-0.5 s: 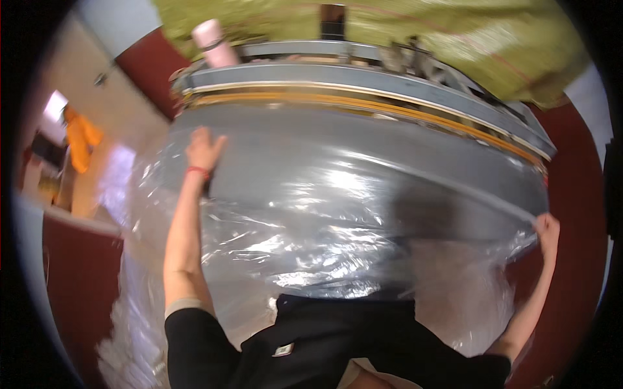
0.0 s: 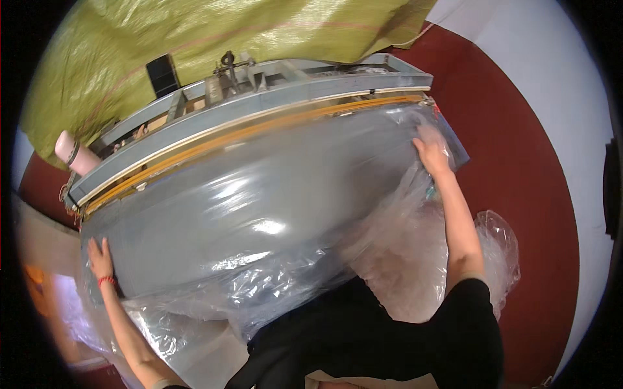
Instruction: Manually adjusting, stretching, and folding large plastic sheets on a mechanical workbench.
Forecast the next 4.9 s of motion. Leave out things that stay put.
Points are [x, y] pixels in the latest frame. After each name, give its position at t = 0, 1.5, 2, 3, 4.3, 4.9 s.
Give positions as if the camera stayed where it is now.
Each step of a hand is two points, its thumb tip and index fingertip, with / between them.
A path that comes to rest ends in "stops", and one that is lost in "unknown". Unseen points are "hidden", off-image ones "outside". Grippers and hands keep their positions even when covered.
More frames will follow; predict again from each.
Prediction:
clear plastic sheet: [282, 229] [211, 250] [211, 250] hidden hidden hidden
clear plastic sheet: hidden [201, 374] [213, 379] [225, 321] [323, 231] [320, 230]
left hand: [104, 244]/[91, 241] outside outside [78, 270]/[75, 267] [155, 217]/[156, 226] [156, 218]/[156, 227]
right hand: [413, 144]/[418, 132] [366, 111]/[368, 96] [358, 109]/[359, 92] [365, 240]/[363, 233] [434, 201]/[439, 208] [441, 180]/[442, 189]

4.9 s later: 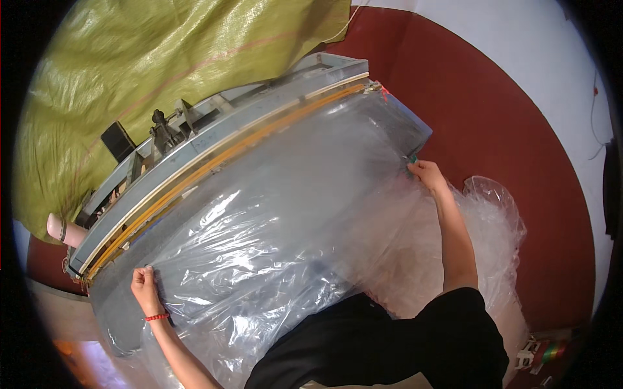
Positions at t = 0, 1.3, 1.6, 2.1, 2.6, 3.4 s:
clear plastic sheet: [287, 248] [278, 249] [266, 268] [207, 310] [227, 293] [239, 277]
left hand: [147, 267]/[148, 276] [142, 270]/[145, 277] [151, 291]/[152, 294] [74, 341]/[69, 335] [141, 316]/[127, 305] [115, 286]/[113, 288]
right hand: [409, 163]/[413, 173] [356, 124]/[361, 123] [364, 121]/[367, 121] [402, 111]/[407, 112] [409, 112]/[413, 110] [438, 103]/[440, 102]

